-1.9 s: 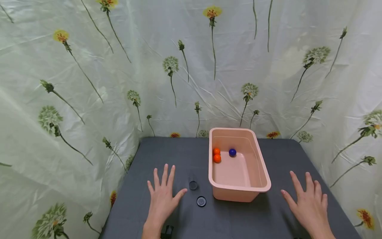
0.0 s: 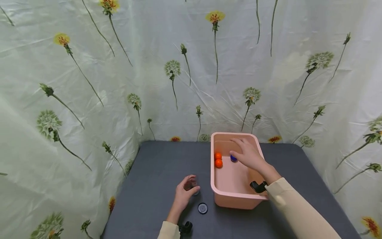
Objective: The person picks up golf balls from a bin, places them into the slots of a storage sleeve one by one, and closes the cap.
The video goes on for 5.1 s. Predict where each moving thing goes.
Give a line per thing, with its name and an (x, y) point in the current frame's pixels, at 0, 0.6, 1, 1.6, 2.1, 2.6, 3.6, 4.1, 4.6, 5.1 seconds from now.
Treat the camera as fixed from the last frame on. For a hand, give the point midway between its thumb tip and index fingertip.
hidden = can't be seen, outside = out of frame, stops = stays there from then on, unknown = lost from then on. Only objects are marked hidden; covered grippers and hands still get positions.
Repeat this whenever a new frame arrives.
clear plastic storage sleeve: (195, 185) (194, 185) (194, 185) (193, 185) (193, 185) (193, 185) (194, 175) (197, 175) stops
blue golf ball: (233, 159) (233, 159) (232, 157) (235, 163) (234, 163) (233, 158) (231, 157) (225, 161) (219, 166) (217, 169)
right hand: (229, 147) (227, 153) (230, 161) (234, 168) (233, 167) (230, 161) (227, 159) (220, 162) (215, 166) (213, 169)

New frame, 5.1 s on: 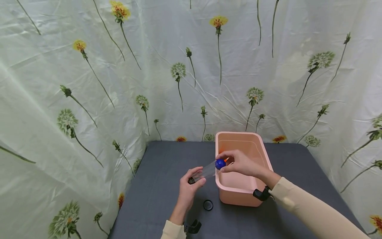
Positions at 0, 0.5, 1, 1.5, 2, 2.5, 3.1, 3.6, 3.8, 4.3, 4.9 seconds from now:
clear plastic storage sleeve: (204, 173) (201, 173) (202, 173) (198, 172) (196, 172) (194, 172) (195, 170) (197, 169) (197, 170) stops
blue golf ball: (220, 164) (219, 165) (209, 170) (190, 178) (187, 178) (186, 178) (187, 176) (190, 176) stops
left hand: (202, 175) (200, 175) (199, 175) (194, 174) (192, 174) (189, 174) (191, 173) (193, 173) (193, 174) stops
right hand: (217, 166) (216, 167) (214, 166) (219, 157) (222, 152) (222, 156) (222, 163) (222, 169) (223, 169) (225, 166) (226, 165)

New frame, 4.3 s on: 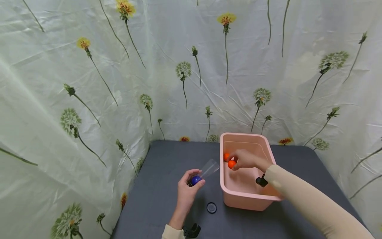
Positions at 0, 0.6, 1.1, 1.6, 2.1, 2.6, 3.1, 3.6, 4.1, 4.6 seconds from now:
orange golf ball: (232, 165) (235, 166) (238, 167) (235, 166) (228, 169) (224, 169) (220, 172) (205, 180) (205, 179) (202, 176)
left hand: (200, 177) (200, 177) (202, 178) (205, 178) (207, 179) (207, 180) (206, 179) (205, 180) (203, 179) (200, 177)
right hand: (230, 168) (232, 168) (233, 168) (230, 168) (224, 170) (221, 171) (219, 170) (222, 164) (227, 150) (225, 149)

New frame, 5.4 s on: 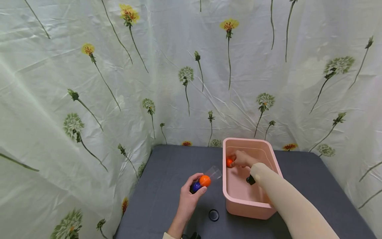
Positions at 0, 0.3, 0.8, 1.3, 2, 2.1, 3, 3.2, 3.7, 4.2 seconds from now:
clear plastic storage sleeve: (205, 181) (207, 182) (210, 183) (210, 184) (210, 184) (211, 185) (214, 184) stops
blue golf ball: (197, 187) (198, 188) (200, 189) (201, 190) (202, 190) (202, 190) (206, 190) stops
orange golf ball: (205, 181) (207, 182) (210, 184) (209, 184) (210, 184) (211, 185) (214, 184) stops
orange golf ball: (230, 163) (230, 166) (230, 170) (231, 171) (232, 169) (233, 167) (240, 166) (240, 167) (239, 172) (235, 177)
right hand: (228, 163) (230, 164) (228, 171) (227, 173) (229, 170) (229, 170) (234, 168) (234, 168) (232, 172) (229, 177)

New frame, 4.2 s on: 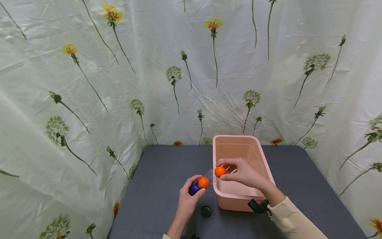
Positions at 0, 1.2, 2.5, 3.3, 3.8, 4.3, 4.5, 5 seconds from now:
clear plastic storage sleeve: (204, 183) (200, 184) (183, 186) (185, 187) (186, 188) (189, 190) (191, 190) (197, 192)
blue golf ball: (196, 189) (193, 190) (177, 193) (178, 193) (179, 195) (182, 196) (183, 196) (189, 197)
orange golf ball: (204, 183) (200, 184) (183, 186) (185, 187) (186, 188) (189, 190) (191, 190) (196, 192)
orange golf ball: (220, 172) (208, 177) (189, 178) (191, 179) (192, 180) (196, 182) (198, 182) (205, 185)
round black sleeve cap: (206, 212) (206, 212) (206, 212) (205, 215) (204, 222) (206, 223) (206, 219) (217, 200)
left hand: (202, 184) (199, 185) (180, 186) (182, 187) (183, 188) (186, 190) (188, 190) (194, 193)
right hand: (218, 174) (215, 176) (203, 222) (202, 219) (201, 227) (203, 227) (203, 223) (215, 204)

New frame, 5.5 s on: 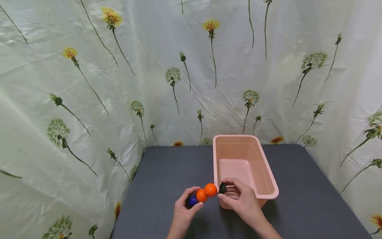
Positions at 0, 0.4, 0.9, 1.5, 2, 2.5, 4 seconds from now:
clear plastic storage sleeve: (202, 196) (204, 198) (203, 199) (206, 199) (205, 197) (208, 199) (198, 188)
blue golf ball: (193, 200) (195, 202) (194, 203) (198, 203) (197, 201) (201, 205) hidden
orange golf ball: (211, 191) (213, 193) (212, 195) (214, 194) (213, 193) (214, 192) (199, 189)
round black sleeve cap: (223, 189) (221, 190) (219, 191) (220, 190) (218, 188) (219, 187) (196, 182)
left hand: (200, 196) (202, 198) (202, 199) (205, 199) (204, 198) (208, 200) (199, 191)
right hand: (219, 191) (216, 191) (214, 194) (216, 193) (214, 191) (213, 189) (231, 198)

